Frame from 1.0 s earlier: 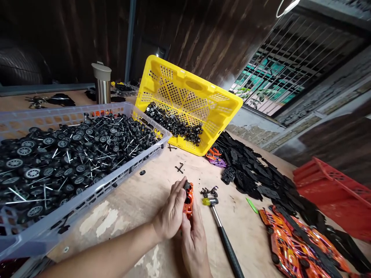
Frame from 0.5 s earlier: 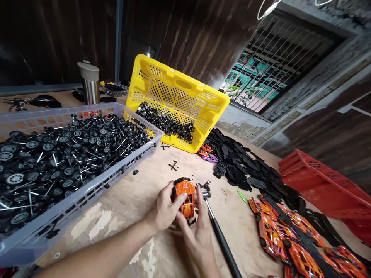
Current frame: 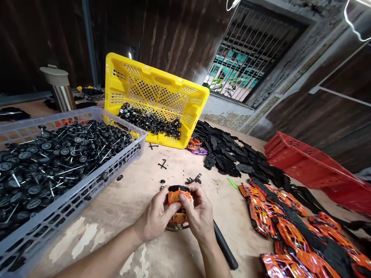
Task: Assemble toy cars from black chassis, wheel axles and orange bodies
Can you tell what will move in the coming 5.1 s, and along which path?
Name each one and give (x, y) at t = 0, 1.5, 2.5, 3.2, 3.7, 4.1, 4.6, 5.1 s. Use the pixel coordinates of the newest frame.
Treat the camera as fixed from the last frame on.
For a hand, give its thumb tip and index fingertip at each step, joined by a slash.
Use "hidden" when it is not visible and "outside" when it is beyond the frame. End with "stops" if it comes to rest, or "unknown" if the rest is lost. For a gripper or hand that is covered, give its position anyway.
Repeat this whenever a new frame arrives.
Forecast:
orange toy car: (179, 207) (177, 205) (183, 231) (187, 234) (182, 237) (182, 232) (181, 230) (185, 234)
left hand: (178, 202)/(179, 194) (179, 209)/(183, 201) (181, 232)/(183, 221) (184, 220)/(183, 210) (181, 239)/(187, 211) (185, 239)/(186, 228) (180, 238)/(185, 227) (182, 239)/(183, 229)
right hand: (181, 195)/(183, 193) (199, 179)/(189, 191) (191, 223)/(191, 228) (189, 239)/(192, 231) (194, 239)/(190, 227) (188, 239)/(184, 229) (180, 238)/(181, 224) (187, 239)/(186, 229)

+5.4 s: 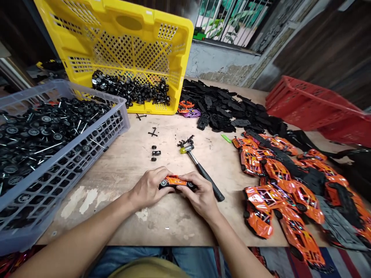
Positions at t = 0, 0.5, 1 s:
orange toy car: (177, 183) (176, 180) (158, 183)
left hand: (174, 187)/(175, 179) (180, 189)/(177, 175) (167, 180)/(164, 186)
right hand: (179, 185)/(178, 178) (172, 189)/(183, 166) (145, 164)/(159, 169)

